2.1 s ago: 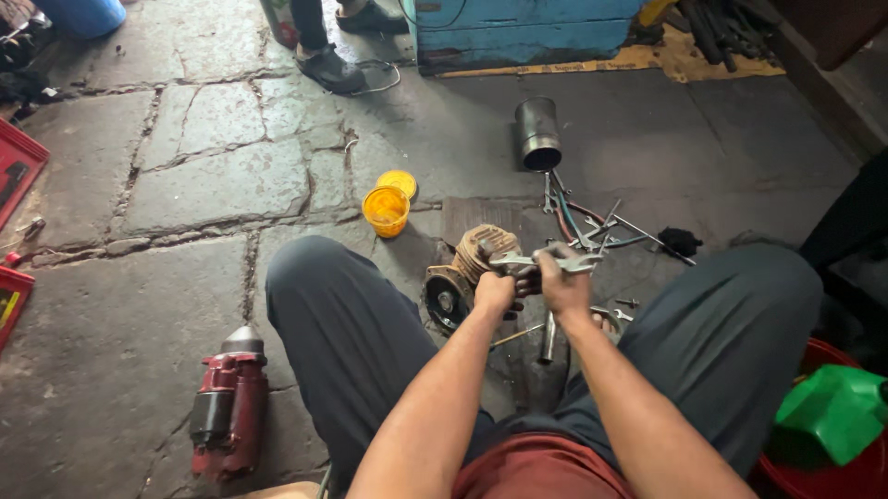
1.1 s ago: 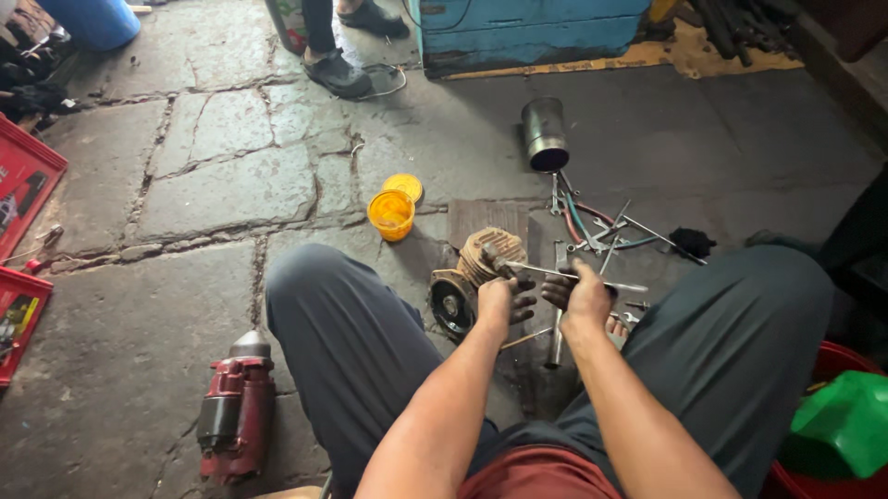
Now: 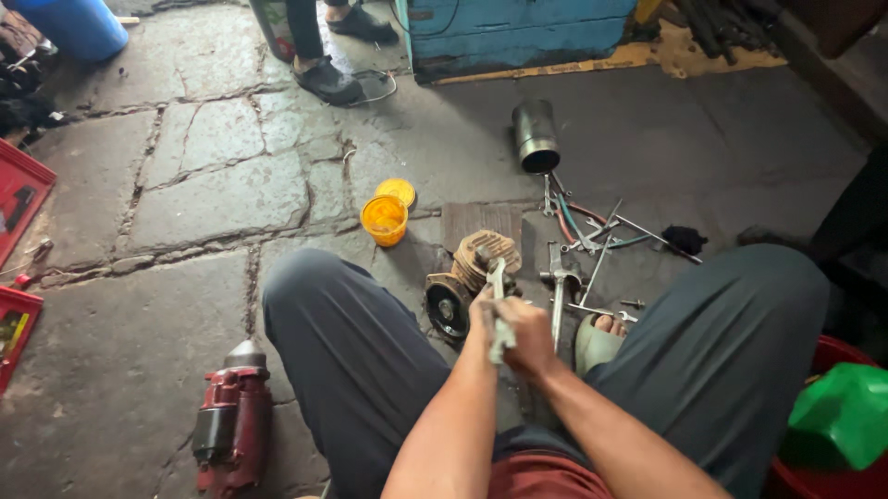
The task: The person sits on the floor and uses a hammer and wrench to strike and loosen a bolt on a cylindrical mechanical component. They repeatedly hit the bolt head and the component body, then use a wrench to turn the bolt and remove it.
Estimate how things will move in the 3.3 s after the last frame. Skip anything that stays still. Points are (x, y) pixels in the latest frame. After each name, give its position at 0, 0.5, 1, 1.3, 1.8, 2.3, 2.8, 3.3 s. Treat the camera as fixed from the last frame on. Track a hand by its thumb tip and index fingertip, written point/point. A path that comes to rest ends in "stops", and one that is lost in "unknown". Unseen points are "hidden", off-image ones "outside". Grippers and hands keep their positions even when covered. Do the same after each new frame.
large open-ended wrench: (499, 310) (559, 277) (562, 278) (518, 294) (570, 275) (547, 283) (571, 270) (559, 274)
right hand: (488, 316)/(491, 306) (566, 263)/(553, 270) (569, 264)/(560, 271) (516, 285)/(518, 292) (571, 258)/(558, 269) (531, 279)/(530, 283) (569, 254)/(560, 266) (555, 263)/(552, 273)

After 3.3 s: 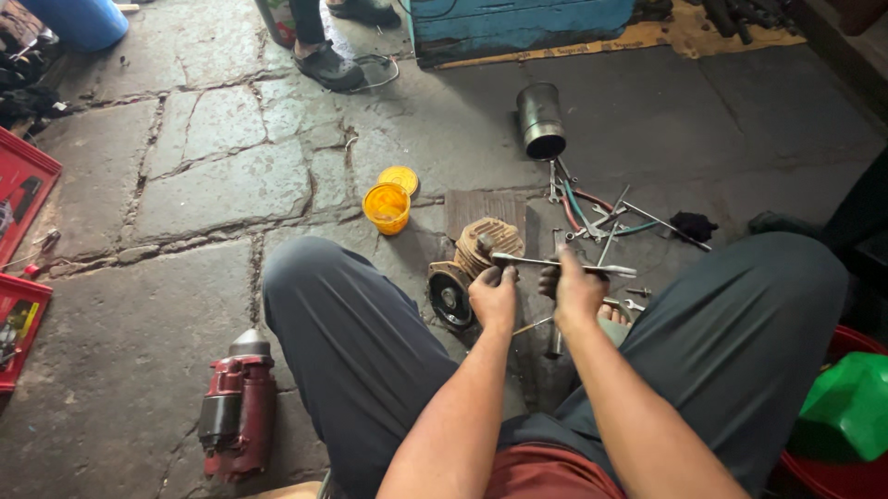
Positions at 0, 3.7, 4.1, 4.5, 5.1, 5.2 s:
large open-ended wrench: (562, 263) hidden hidden (599, 252) (613, 263) (601, 266)
rusty finned air compressor: (470, 269) hidden hidden (481, 269) (490, 276) (490, 276)
left hand: (510, 269)/(501, 268) (306, 364)/(312, 378) (367, 236)/(370, 245) (519, 257)/(528, 266) (526, 272)/(538, 284) (528, 275)/(541, 283)
right hand: (558, 252)/(555, 262) (379, 212)/(398, 191) (412, 176)/(435, 159) (617, 236)/(600, 253) (587, 254)/(576, 271) (551, 266)/(554, 273)

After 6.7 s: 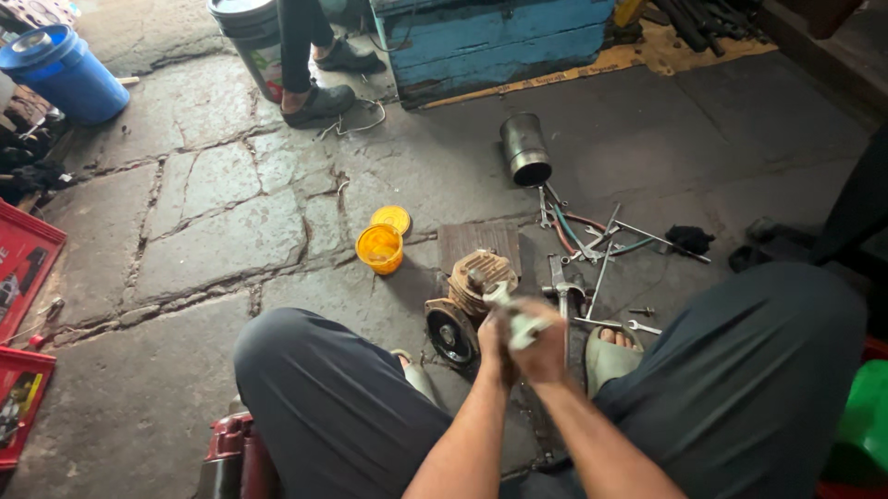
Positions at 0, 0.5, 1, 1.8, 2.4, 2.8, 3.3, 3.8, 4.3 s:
large open-ended wrench: (512, 313) (576, 304) (567, 301) (608, 329) (512, 417) stops
threaded pipe fitting with nut: hidden hidden hidden (513, 308) (525, 285) (559, 299) (588, 314) (609, 327) (510, 277)
left hand: (502, 304)/(514, 303) (505, 300)/(523, 307) (512, 306)/(528, 308) (529, 315)/(517, 303) (535, 289)/(528, 276) (539, 296)/(535, 266) (572, 304)/(576, 292) (574, 301)/(590, 305) (511, 272)/(513, 268)
right hand: (501, 313)/(507, 309) (585, 283)/(570, 300) (578, 278)/(561, 300) (544, 323)/(554, 333) (538, 293)/(534, 297) (558, 287)/(547, 251) (572, 300)/(567, 276) (588, 283)/(579, 284) (539, 259)/(542, 266)

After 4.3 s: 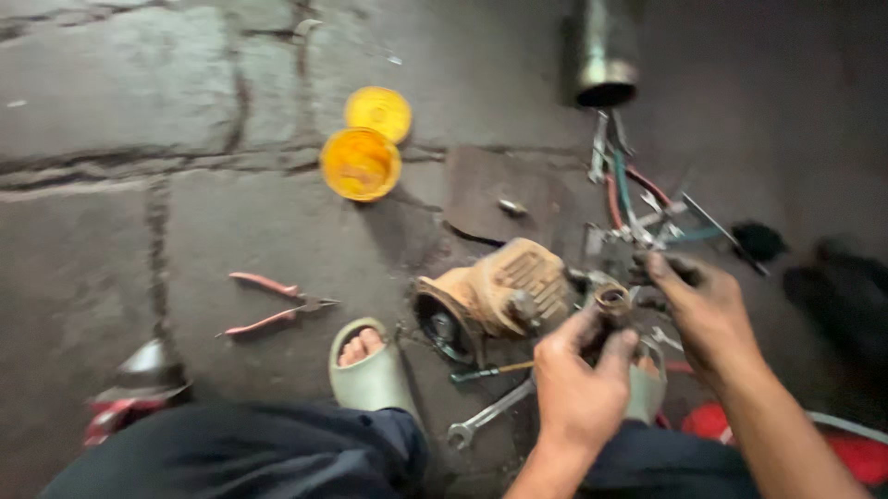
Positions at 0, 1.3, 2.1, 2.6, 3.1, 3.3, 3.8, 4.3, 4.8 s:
large open-ended wrench: (497, 409) (497, 409) (497, 409) (497, 409) (497, 409) (497, 409) (497, 409) (497, 409) (529, 419)
rusty finned air compressor: (488, 298) (488, 298) (488, 298) (488, 298) (543, 326) (531, 315) (547, 328) (533, 308) (519, 308)
threaded pipe fitting with nut: (609, 308) (301, 331) (246, 281) (269, 321) stops
small metal elbow fitting: (512, 208) (259, 275) (254, 265) stops
left hand: (629, 329)/(630, 314) (259, 290)/(290, 284) (252, 273)/(237, 290) (288, 228)/(281, 210) (556, 296)/(559, 278) (548, 299)/(551, 280) (555, 307)/(559, 289) (549, 226)/(531, 227) (524, 223)/(504, 232)
right hand: (649, 264)/(641, 263) (332, 387)/(310, 289) (398, 314)/(413, 253) (612, 262)/(629, 246) outside outside outside (530, 356)/(536, 363) (515, 391)/(511, 397)

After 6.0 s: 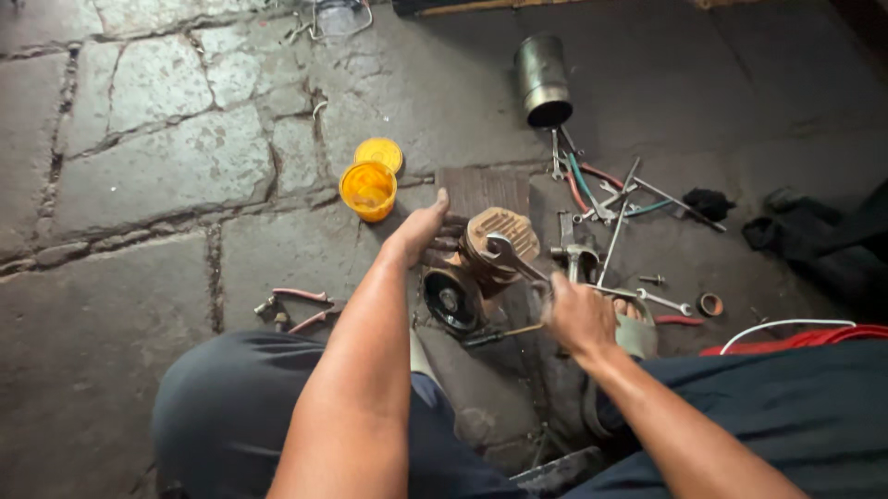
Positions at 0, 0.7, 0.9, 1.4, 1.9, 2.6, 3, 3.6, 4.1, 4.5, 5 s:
large open-ended wrench: (530, 273) (518, 271) (479, 281) (553, 248) (521, 247) (576, 285) (516, 345) stops
steel claw hammer: (573, 266) (573, 266) (573, 266) (573, 266) (573, 266) (573, 266) (573, 266) (573, 266) (567, 274) (621, 255) (490, 324)
left hand: (443, 192)/(465, 222) (414, 186)/(451, 216) (376, 187)/(418, 204) (471, 176)/(467, 183) (483, 201)/(480, 214) (436, 200)/(436, 211) (455, 213)/(455, 216) (471, 233)/(464, 215) (471, 238)/(465, 219) (473, 213)/(473, 216) (485, 189)/(493, 215)
right hand: (539, 301)/(539, 296) (515, 297)/(513, 293) (509, 303)/(507, 301) (553, 272)/(554, 271) (533, 227)/(552, 223) (571, 286)/(576, 289) (525, 350)/(536, 346) (544, 333)/(561, 321) (549, 289)/(550, 297) (565, 278)/(571, 289) (527, 353)/(523, 335)

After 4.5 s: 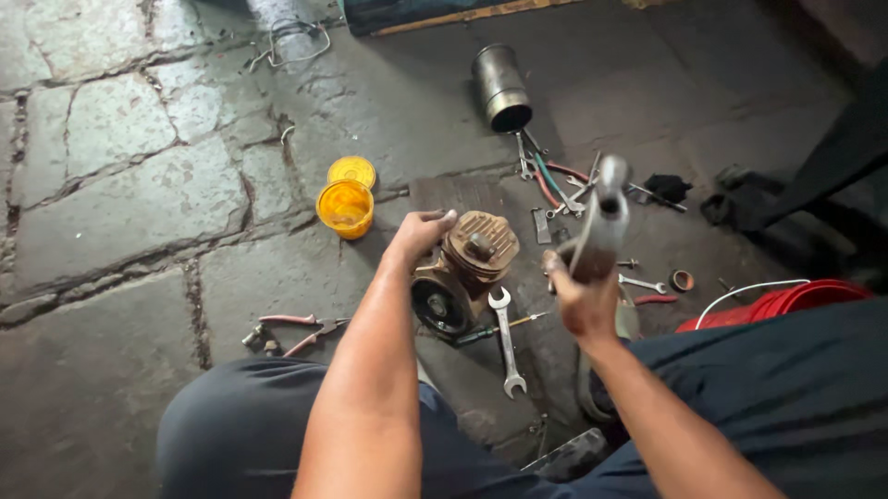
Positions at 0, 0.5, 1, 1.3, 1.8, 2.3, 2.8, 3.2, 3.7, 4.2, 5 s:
steel claw hammer: (599, 233) (483, 314) (488, 288) (496, 289) (501, 290) (517, 281) (572, 290) (532, 316) (530, 292) (520, 329) (520, 329)
rusty finned air compressor: (463, 270) (475, 266) (475, 264) (471, 268) (470, 272) (472, 272) (497, 254) (506, 237) (482, 241) (436, 277) (427, 287)
left hand: (454, 214)/(454, 218) (464, 190)/(473, 216) (457, 189)/(482, 228) (456, 190)/(478, 225) (455, 194)/(476, 231) (458, 199)/(475, 235) (494, 244)/(483, 234) (486, 219)/(455, 225) (428, 156)/(390, 181) (358, 203)/(319, 202) (365, 211)/(325, 212)
right hand: (549, 265)/(555, 275) (520, 342)/(515, 326) (520, 332)/(523, 322) (525, 334)/(530, 324) (521, 326)/(531, 323) (527, 317)/(536, 325) (552, 329)/(549, 347) (521, 350)/(524, 361) (521, 318)/(534, 326) (488, 208)/(477, 238) (485, 231)/(482, 232)

